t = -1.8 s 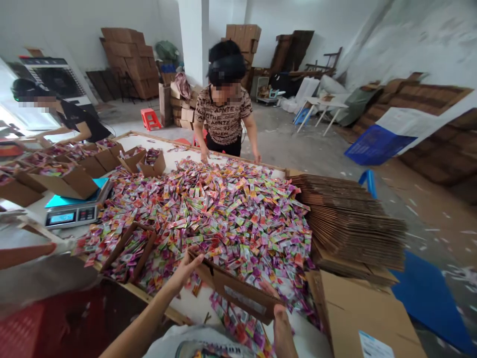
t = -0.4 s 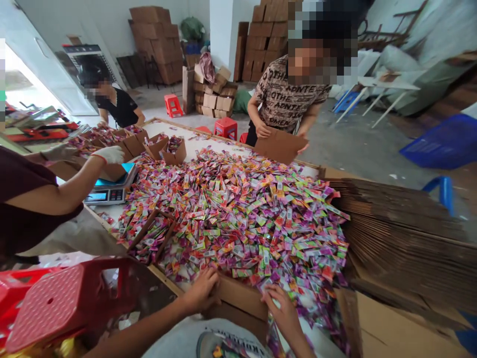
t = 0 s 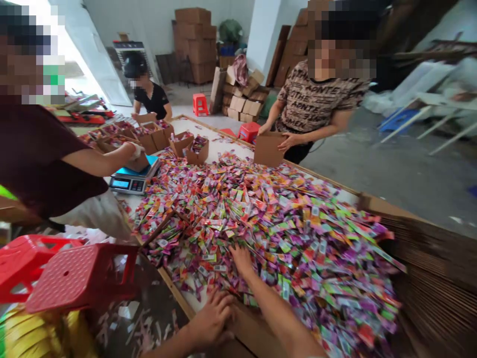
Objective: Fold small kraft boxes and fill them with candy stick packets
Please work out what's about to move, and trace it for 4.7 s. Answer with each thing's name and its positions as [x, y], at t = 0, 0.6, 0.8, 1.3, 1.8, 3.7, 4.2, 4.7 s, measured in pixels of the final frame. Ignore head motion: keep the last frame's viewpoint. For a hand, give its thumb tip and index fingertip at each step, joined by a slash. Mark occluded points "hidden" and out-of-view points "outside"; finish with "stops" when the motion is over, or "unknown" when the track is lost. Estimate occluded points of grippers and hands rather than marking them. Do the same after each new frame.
small kraft box with white label: [246, 333] [240, 325] [246, 332] [259, 350] [252, 339] hidden [212, 251] [227, 252]
handful of candy stick packets: hidden hidden hidden hidden hidden hidden [295, 270] [294, 247]
left hand: [233, 341]/[235, 319] [242, 337]/[243, 320] [243, 343]/[254, 329] [252, 348]/[266, 326] outside/[273, 346] unknown
right hand: [235, 253]/[227, 248] [191, 227]/[195, 219] [171, 232]/[181, 222] [270, 347]/[275, 327] [272, 337]/[276, 328] [251, 331]/[265, 301] [285, 269]/[285, 256] [288, 242]/[281, 240]

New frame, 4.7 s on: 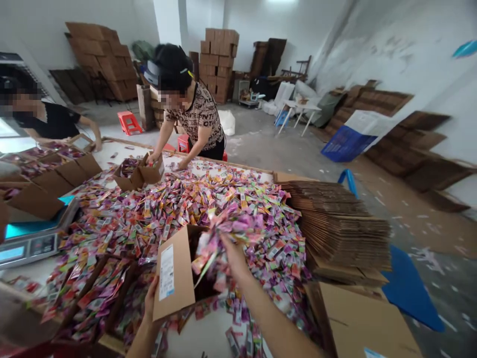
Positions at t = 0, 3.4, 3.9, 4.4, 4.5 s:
small kraft box with white label: [183, 271] [158, 269] [137, 279] [112, 290] [117, 281]
left hand: [162, 279]/[170, 270] [75, 257]/[82, 248] unknown
right hand: [220, 235]/[219, 235] [124, 211]/[127, 196] [145, 239]/[140, 232] [145, 217]/[146, 212] [143, 213]/[142, 210]

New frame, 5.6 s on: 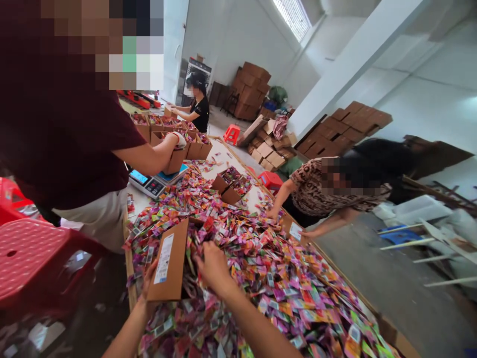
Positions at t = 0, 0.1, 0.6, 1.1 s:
right hand: [200, 256]/[201, 250] [205, 239]/[209, 235] [196, 241]/[204, 227] unknown

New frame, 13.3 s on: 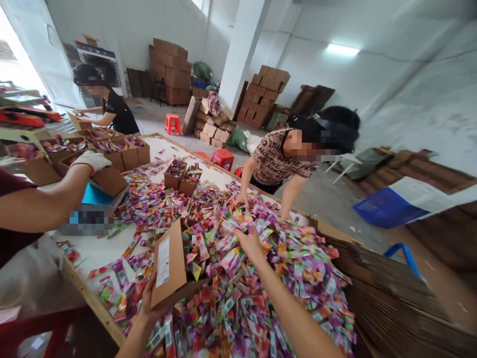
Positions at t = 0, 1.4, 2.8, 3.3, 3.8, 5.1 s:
small kraft box with white label: [179, 264] [121, 274] [132, 273] [147, 279] [175, 294] [175, 294]
left hand: [161, 276]/[169, 266] [109, 261]/[112, 254] [146, 257]/[146, 247] [133, 249]/[135, 240] [240, 325]/[239, 293] unknown
right hand: [233, 229]/[235, 221] [148, 261]/[148, 256] unknown

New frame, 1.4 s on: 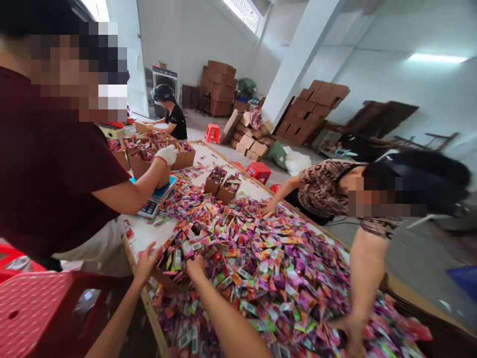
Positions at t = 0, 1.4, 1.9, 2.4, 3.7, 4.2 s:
small kraft box with white label: [173, 264] [189, 267] [198, 277] [230, 304] stops
left hand: [161, 247]/[162, 242] [192, 255]/[192, 245] [184, 243]/[184, 234] outside/[277, 330] unknown

